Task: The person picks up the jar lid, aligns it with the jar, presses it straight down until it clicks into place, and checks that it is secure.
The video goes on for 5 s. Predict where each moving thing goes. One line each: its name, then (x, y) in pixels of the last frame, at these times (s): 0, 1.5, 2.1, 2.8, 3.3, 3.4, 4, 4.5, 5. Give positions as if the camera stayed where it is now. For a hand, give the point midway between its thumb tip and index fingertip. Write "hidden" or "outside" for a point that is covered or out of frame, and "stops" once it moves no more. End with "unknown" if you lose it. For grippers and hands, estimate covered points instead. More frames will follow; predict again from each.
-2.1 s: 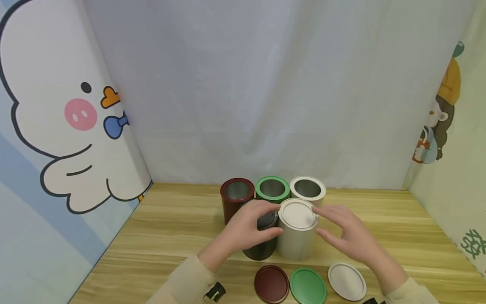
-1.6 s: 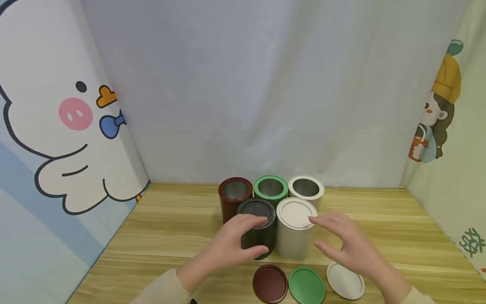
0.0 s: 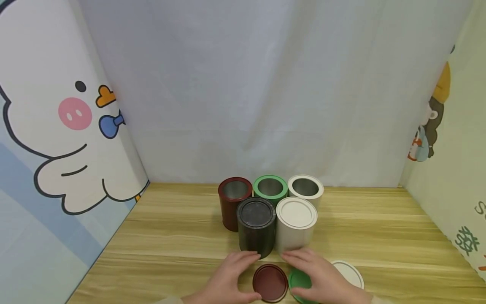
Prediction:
dark red round lid: (270, 283) (270, 282) (270, 283) (269, 277) (271, 269) (272, 267) (272, 259) (271, 247) (264, 232)
left hand: (257, 267) (260, 273) (259, 273) (258, 268) (259, 261) (259, 260) (258, 252) (256, 239) (251, 226)
right hand: (280, 266) (270, 274) (270, 274) (272, 269) (273, 261) (273, 260) (275, 252) (274, 240) (269, 226)

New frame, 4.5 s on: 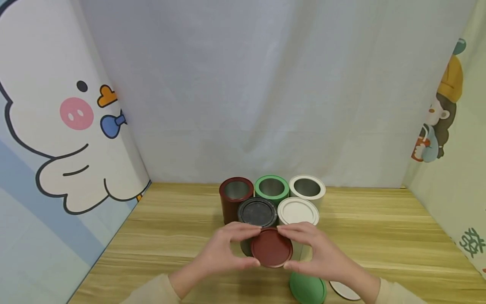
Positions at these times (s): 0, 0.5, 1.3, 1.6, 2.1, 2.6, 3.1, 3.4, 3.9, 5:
dark red round lid: (272, 247) (265, 233) (251, 210) (248, 203) (242, 194) (239, 190) stops
left hand: (257, 240) (252, 226) (239, 206) (237, 200) (232, 191) (230, 187) stops
right hand: (275, 241) (270, 226) (257, 206) (254, 200) (248, 191) (245, 186) (244, 183) (242, 183) stops

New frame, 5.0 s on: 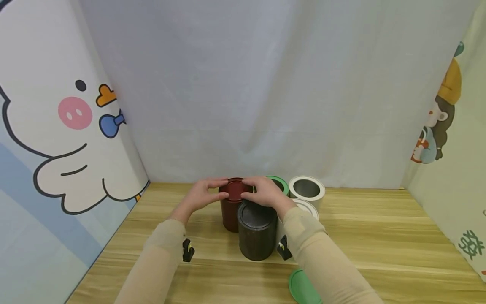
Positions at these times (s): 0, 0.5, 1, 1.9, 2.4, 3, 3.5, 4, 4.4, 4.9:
left hand: (227, 186) (227, 188) (227, 188) (227, 188) (228, 187) (227, 188) (229, 187) (232, 195) (238, 202) (250, 212)
right hand: (239, 185) (238, 186) (238, 187) (239, 188) (239, 188) (238, 188) (243, 188) (254, 195) (266, 202) (282, 207)

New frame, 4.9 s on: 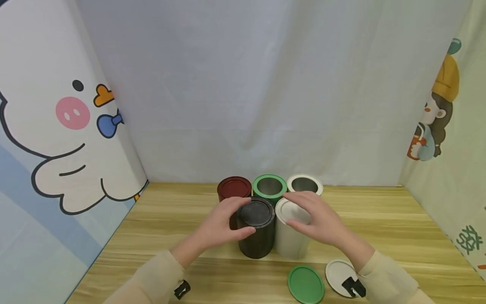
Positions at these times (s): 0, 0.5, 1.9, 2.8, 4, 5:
left hand: (249, 211) (257, 219) (287, 260) (291, 273) stops
right hand: (280, 206) (296, 218) (307, 255) (307, 273) (303, 275) (303, 274)

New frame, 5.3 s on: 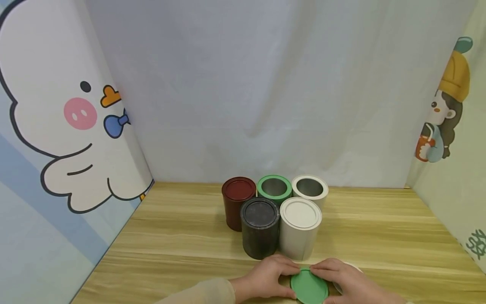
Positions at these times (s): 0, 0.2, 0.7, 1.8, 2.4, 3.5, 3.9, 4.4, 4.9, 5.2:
green round lid: (310, 287) (310, 287) (314, 281) (313, 248) (299, 228) (282, 190) (280, 183) (276, 184) stops
left hand: (294, 275) (293, 275) (296, 267) (294, 239) (282, 220) (269, 186) (266, 181) stops
right hand: (307, 276) (308, 277) (312, 273) (313, 244) (299, 224) (286, 189) (283, 183) (280, 183) stops

